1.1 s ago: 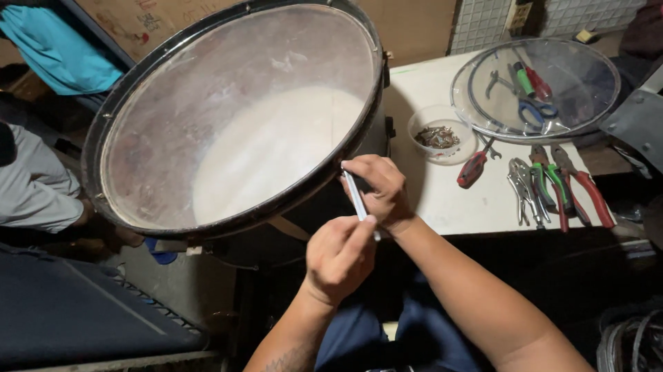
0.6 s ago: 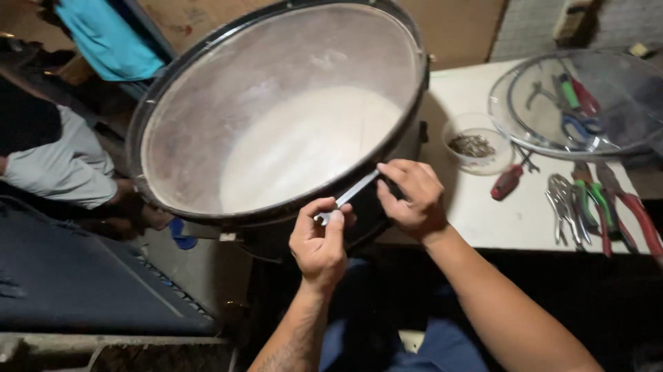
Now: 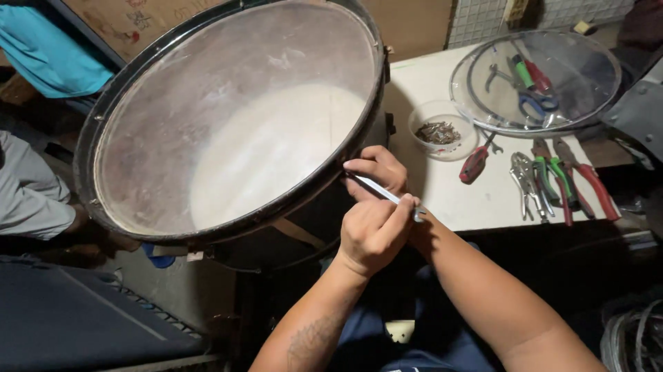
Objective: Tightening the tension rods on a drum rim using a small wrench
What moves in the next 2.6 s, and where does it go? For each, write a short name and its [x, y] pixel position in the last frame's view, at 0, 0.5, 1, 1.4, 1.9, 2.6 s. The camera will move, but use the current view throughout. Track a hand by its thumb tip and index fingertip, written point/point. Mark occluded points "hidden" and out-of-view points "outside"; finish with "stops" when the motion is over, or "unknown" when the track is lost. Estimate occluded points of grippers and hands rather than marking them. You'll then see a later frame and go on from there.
small silver wrench: [385, 194] [370, 203] [318, 197] [311, 195] [315, 199] [321, 203]
left hand: [410, 204]/[410, 200] [397, 221]/[394, 213] [301, 219]/[301, 210] [294, 209]/[294, 202] [296, 215]/[297, 209] [310, 233]/[295, 225]

